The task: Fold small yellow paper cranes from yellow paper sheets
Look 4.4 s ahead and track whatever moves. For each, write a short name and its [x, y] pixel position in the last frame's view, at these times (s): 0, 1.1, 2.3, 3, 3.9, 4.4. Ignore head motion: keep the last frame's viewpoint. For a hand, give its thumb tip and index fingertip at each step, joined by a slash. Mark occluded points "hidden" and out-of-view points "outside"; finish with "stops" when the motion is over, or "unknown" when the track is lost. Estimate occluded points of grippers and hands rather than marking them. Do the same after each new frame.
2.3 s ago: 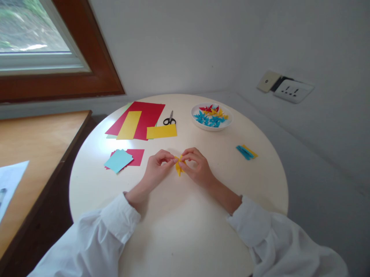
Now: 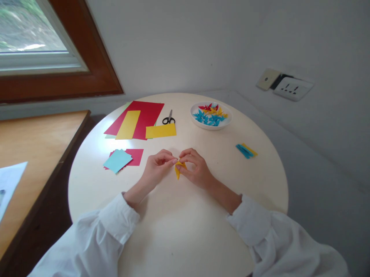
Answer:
right hand: [178, 165]/[179, 166] [177, 165]/[179, 166] [180, 158]/[182, 160] [181, 159]/[180, 161] [179, 162]/[180, 164] [179, 162]/[181, 165]

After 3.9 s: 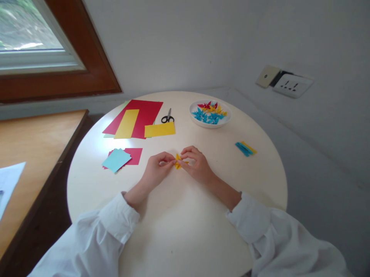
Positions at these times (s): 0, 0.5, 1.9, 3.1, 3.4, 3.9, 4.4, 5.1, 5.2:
left hand: [177, 161]/[175, 163] [177, 161]/[175, 161] [179, 159]/[178, 162] [180, 158]/[177, 163] [180, 159]/[177, 164] [177, 159]/[174, 162] [176, 156]/[174, 158] [172, 162]/[176, 155] [175, 162]/[176, 158]

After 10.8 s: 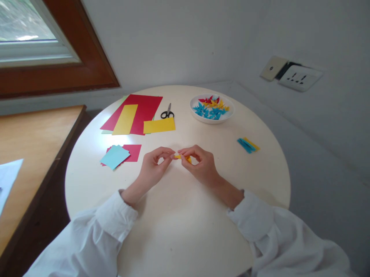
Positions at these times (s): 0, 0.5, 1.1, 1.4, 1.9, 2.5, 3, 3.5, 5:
yellow paper crane: [182, 158] [182, 159] [181, 159] [181, 158] [177, 152] [176, 153] [173, 150] [172, 153] [170, 157]
right hand: [183, 158]/[185, 159] [182, 159]/[184, 160] [181, 160]/[183, 161] [180, 157]/[181, 160] [181, 153]/[179, 156] [179, 152]/[176, 155] [178, 151]/[176, 152] [180, 154]/[178, 155] [181, 160]/[179, 161]

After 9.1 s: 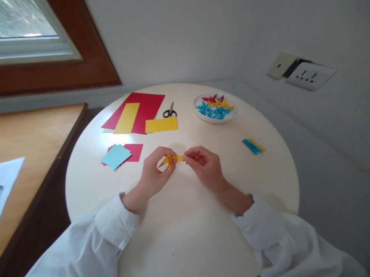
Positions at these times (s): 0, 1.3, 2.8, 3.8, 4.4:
yellow paper crane: [172, 160] [177, 158] [184, 159] [181, 163] [181, 164]
left hand: [174, 161]/[176, 158] [174, 161]/[178, 153] [179, 163]/[184, 161] [180, 160]/[179, 160] [182, 161]/[180, 162]

